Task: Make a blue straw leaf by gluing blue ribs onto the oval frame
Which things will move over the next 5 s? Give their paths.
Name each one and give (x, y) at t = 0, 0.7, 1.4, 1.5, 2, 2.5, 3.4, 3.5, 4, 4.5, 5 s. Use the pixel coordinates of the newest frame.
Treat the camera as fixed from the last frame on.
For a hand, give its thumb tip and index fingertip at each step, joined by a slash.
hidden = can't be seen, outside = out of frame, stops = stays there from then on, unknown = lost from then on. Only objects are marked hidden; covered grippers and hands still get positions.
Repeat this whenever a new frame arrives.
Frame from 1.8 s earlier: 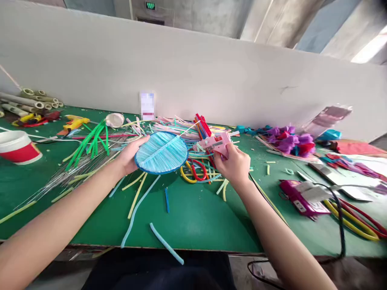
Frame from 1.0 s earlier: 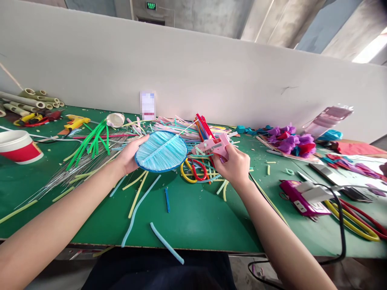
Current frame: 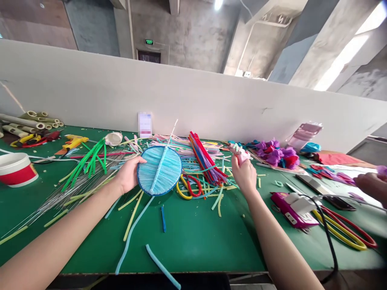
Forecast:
pink hot glue gun: (241, 155) (237, 173) stops
long dark blue pipe cleaner: hidden hidden hidden hidden (211, 147) (204, 148) (185, 152) (185, 152) (189, 150) (189, 152) (185, 157)
left hand: (148, 162)/(154, 157) (147, 167)/(147, 162) (145, 165)/(147, 160) (145, 165)/(147, 160) (146, 165)/(147, 161) (150, 159)/(151, 155) (154, 156)/(151, 153) (154, 157)/(151, 152) (154, 158)/(150, 149) (152, 157)/(154, 155) (152, 157)/(142, 148)
right hand: (235, 157)/(238, 163) (204, 155)/(206, 154) (199, 149)/(202, 146) (201, 147)/(205, 144) (204, 137)/(208, 134) unknown

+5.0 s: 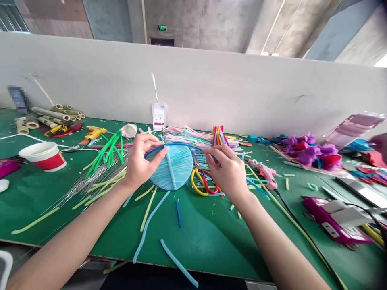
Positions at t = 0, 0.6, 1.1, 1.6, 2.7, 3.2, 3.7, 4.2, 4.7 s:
long dark blue pipe cleaner: (204, 151) (210, 144) (201, 150) (195, 155) (192, 156) (193, 154) stops
left hand: (168, 151)/(158, 141) (168, 154)/(170, 152) (166, 154)/(169, 152) (164, 153)/(168, 153) (164, 154)/(168, 153) (165, 158)/(170, 157) stops
right hand: (209, 155)/(201, 151) (221, 148)/(207, 143) (208, 155)/(200, 150) (199, 164)/(193, 157) (199, 168)/(191, 157) stops

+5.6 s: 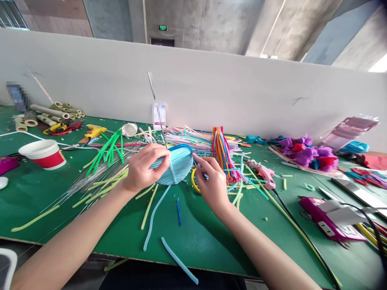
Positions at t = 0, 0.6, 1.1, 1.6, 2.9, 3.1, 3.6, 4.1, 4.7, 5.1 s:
light blue woven oval leaf with wire stem: (171, 164) (171, 165) (171, 164) (172, 165) (165, 158) (166, 158) stops
left hand: (167, 156)/(171, 155) (167, 157)/(171, 156) (167, 157)/(172, 156) (172, 157)/(167, 140) (156, 139)/(155, 138) (157, 140)/(156, 138) (161, 145)/(162, 141) (160, 144)/(164, 142) (161, 143)/(162, 142) (159, 141)/(160, 142)

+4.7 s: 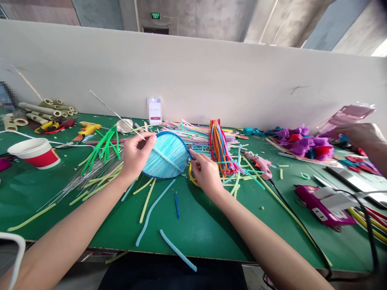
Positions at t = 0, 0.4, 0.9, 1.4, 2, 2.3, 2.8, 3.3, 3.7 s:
light blue woven oval leaf with wire stem: (164, 155) (164, 155) (163, 155) (163, 152) (163, 151) (163, 150) (163, 148) stops
long dark blue pipe cleaner: (185, 145) (184, 144) (183, 145) (184, 143) (183, 140) (183, 139) (183, 138) stops
left hand: (156, 137)/(157, 136) (154, 136)/(155, 136) (153, 137)/(155, 136) (147, 134)/(148, 135) (145, 132)/(145, 134) (144, 131)/(144, 134) (142, 131)/(142, 133) (141, 128)/(140, 134) (140, 128)/(141, 134)

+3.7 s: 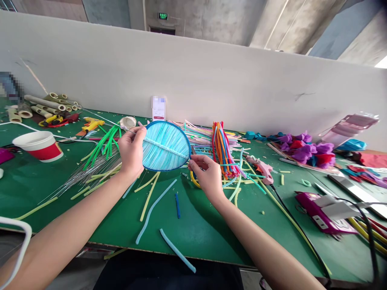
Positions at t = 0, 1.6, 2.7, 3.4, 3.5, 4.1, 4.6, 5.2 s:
light blue woven oval leaf with wire stem: (166, 146) (165, 146) (174, 146) (180, 152) (179, 152) (178, 155) (179, 157) (176, 156)
long dark blue pipe cleaner: (186, 137) (186, 138) (198, 138) (204, 144) (203, 144) (200, 146) (198, 143) (193, 141)
right hand: (190, 160)/(190, 158) (189, 162)/(188, 158) (190, 161)/(194, 157) (184, 147)/(183, 138) (185, 148)/(184, 139) (182, 147)/(184, 144) (194, 146)/(192, 142) (186, 144)/(183, 143)

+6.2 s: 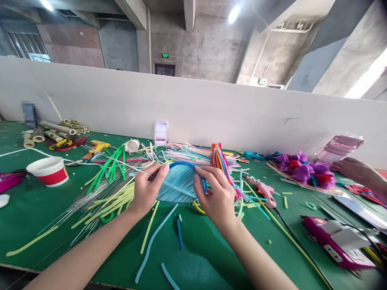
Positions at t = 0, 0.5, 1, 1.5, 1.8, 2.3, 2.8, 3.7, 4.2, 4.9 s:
light blue woven oval leaf with wire stem: (179, 182) (174, 175) (179, 174) (184, 170) (184, 170) (184, 171) (184, 171) (188, 167) (192, 165) (170, 171)
long dark blue pipe cleaner: (197, 168) (196, 163) (202, 164) (208, 161) (207, 161) (207, 162) (207, 162) (211, 158) (213, 159) (195, 164)
left hand: (167, 167)/(167, 177) (146, 150)/(156, 158) (156, 153)/(161, 156) (163, 160)/(164, 155) (164, 161)/(165, 155) (165, 160)/(162, 162) (163, 160)/(162, 161) (151, 148)/(169, 153) (160, 157)/(160, 158) (164, 158)/(153, 145)
right hand: (198, 178)/(192, 168) (207, 167)/(206, 162) (193, 177)/(193, 172) (198, 174)/(199, 171) (198, 175)/(200, 172) (197, 176)/(200, 173) (197, 176)/(200, 174) (202, 172)/(204, 171) (204, 171)/(206, 170) (188, 179)/(192, 168)

